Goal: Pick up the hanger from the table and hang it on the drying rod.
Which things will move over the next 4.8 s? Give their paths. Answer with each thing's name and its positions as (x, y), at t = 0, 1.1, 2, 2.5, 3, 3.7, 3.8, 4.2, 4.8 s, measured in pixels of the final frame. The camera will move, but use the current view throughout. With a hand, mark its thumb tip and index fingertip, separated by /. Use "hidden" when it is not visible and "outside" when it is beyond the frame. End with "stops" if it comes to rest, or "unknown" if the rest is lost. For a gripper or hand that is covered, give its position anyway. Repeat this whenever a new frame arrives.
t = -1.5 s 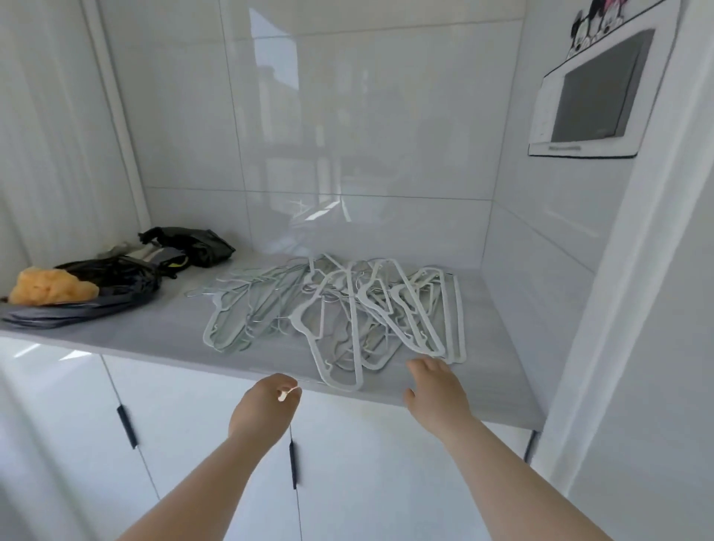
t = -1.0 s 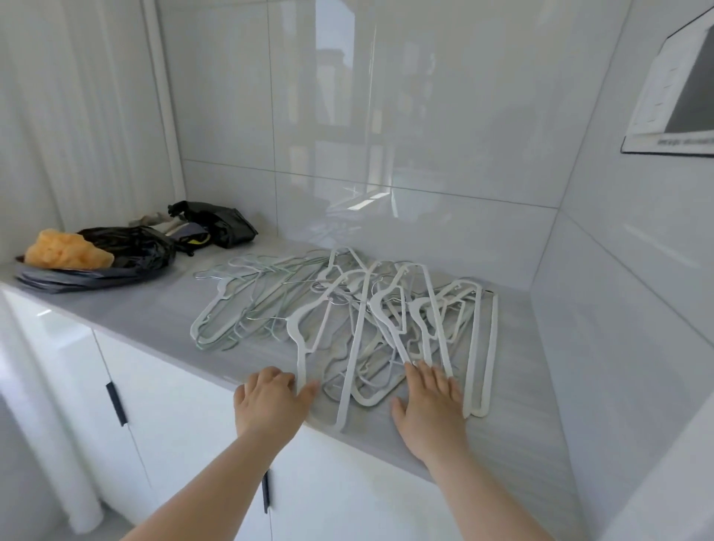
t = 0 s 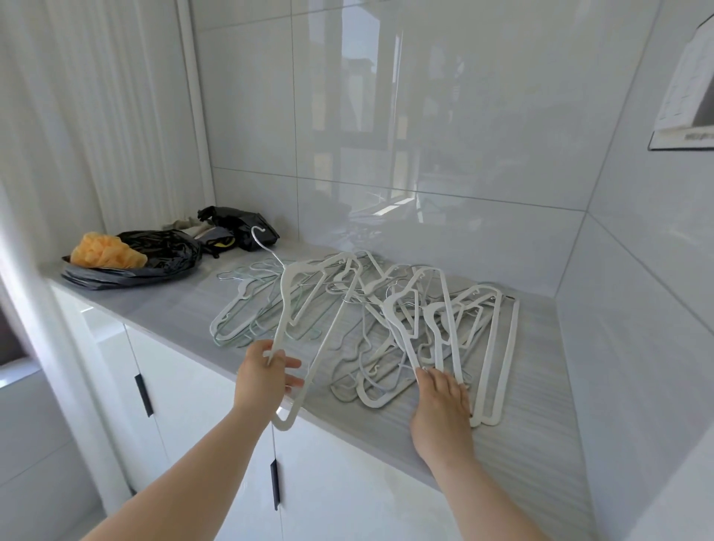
white flat hanger with metal hook: (312, 329) (306, 319) (232, 373) (250, 343) (52, 392) hidden hidden hidden hidden
left hand: (276, 349)/(279, 344) (266, 337)/(277, 337) (160, 408)/(181, 402) (192, 377)/(211, 380) outside unknown
right hand: (427, 392)/(417, 351) (434, 402)/(422, 362) (443, 404)/(428, 363) (453, 408)/(429, 381) (387, 395)/(385, 363) unknown

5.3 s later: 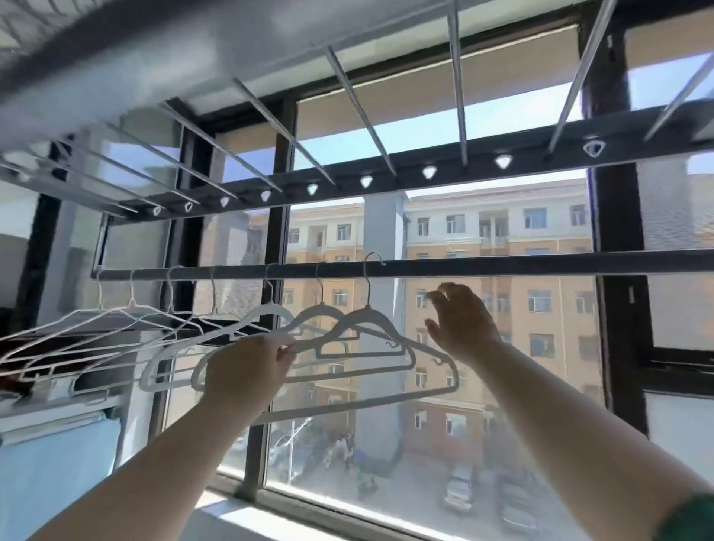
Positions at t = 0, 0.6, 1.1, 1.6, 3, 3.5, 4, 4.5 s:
white flat hanger with metal hook: (359, 368) (382, 353) (390, 359) (381, 360) (347, 341) stops
left hand: (297, 334)/(300, 328) (323, 313)/(326, 310) (331, 324)/(334, 322) (319, 334)/(322, 333) outside unknown
right hand: (422, 313)/(424, 284) (464, 278)/(450, 249) (460, 282)/(442, 247) (451, 283)/(440, 248) outside unknown

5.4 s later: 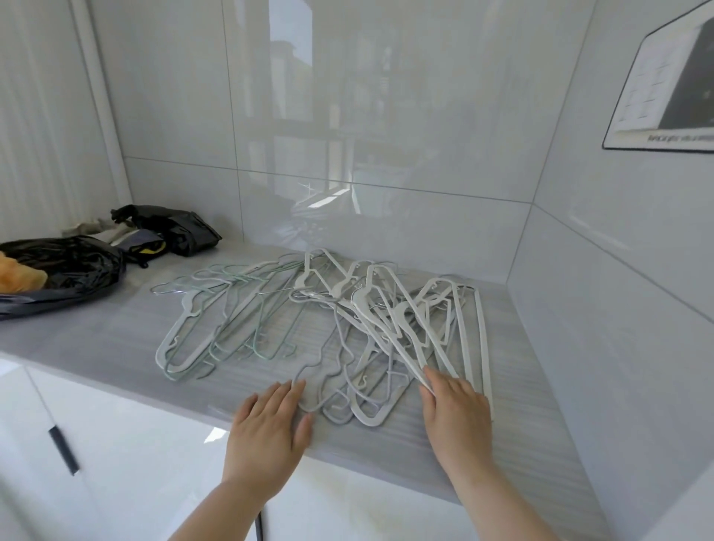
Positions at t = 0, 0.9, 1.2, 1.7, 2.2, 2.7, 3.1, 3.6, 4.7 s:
white flat hanger with metal hook: (396, 321) (438, 292) (360, 298) (269, 354) hidden hidden hidden hidden hidden
left hand: (311, 406)/(298, 438) (336, 370)/(340, 351) (378, 289)/(347, 273) (203, 382)/(167, 320) unknown
right hand: (419, 388)/(417, 386) (487, 362)/(480, 340) (422, 372)/(408, 359) (334, 470)/(302, 437) unknown

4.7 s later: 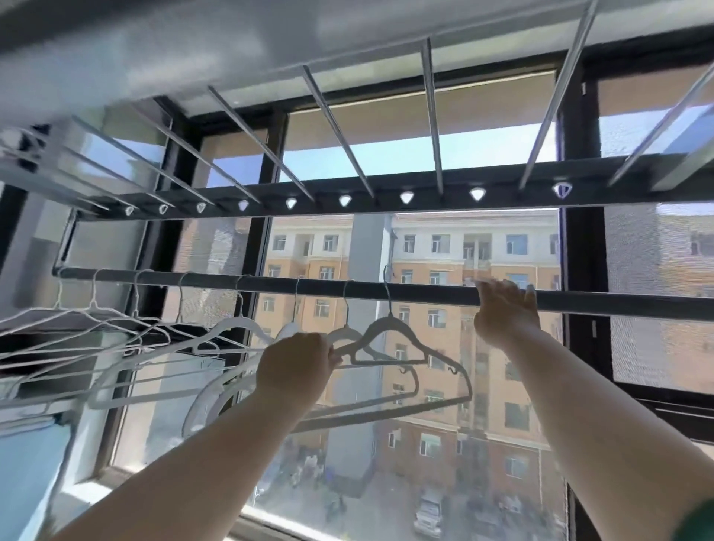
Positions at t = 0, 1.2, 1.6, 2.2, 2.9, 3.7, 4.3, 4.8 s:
white flat hanger with metal hook: (385, 374) (409, 382) stops
left hand: (342, 343)/(330, 346) (377, 375)/(360, 349) (392, 430)/(392, 420) outside unknown
right hand: (492, 309)/(476, 272) (503, 320)/(484, 285) (551, 380)/(520, 355) unknown

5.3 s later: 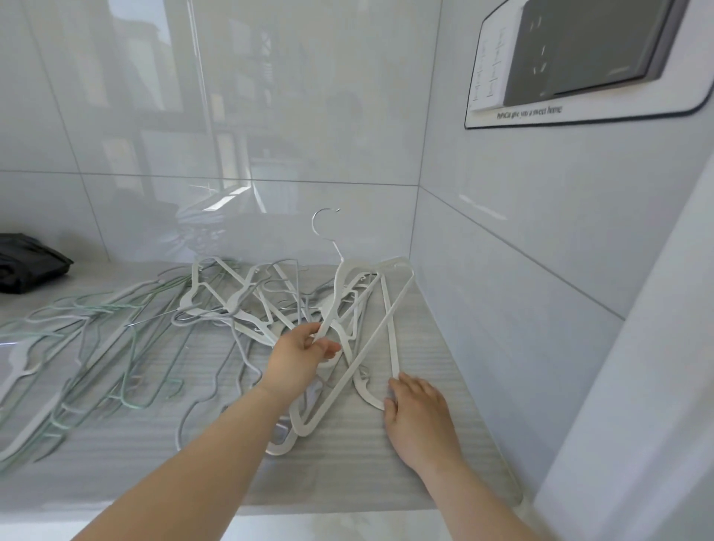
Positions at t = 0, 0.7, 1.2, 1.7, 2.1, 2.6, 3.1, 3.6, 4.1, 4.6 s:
white flat hanger with metal hook: (351, 335) (243, 346) hidden hidden hidden hidden hidden hidden hidden hidden
left hand: (325, 338)/(336, 330) (145, 394)/(166, 385) unknown
right hand: (385, 384)/(385, 368) (355, 344)/(349, 322) unknown

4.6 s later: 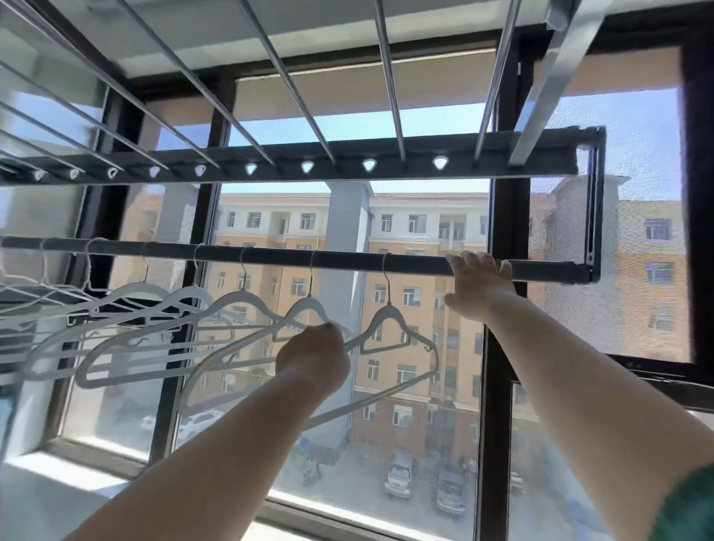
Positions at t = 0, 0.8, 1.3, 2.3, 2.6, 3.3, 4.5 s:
left hand: (334, 343)/(336, 343) (351, 353)/(348, 321) outside unknown
right hand: (449, 291)/(446, 250) (470, 326)/(470, 286) outside unknown

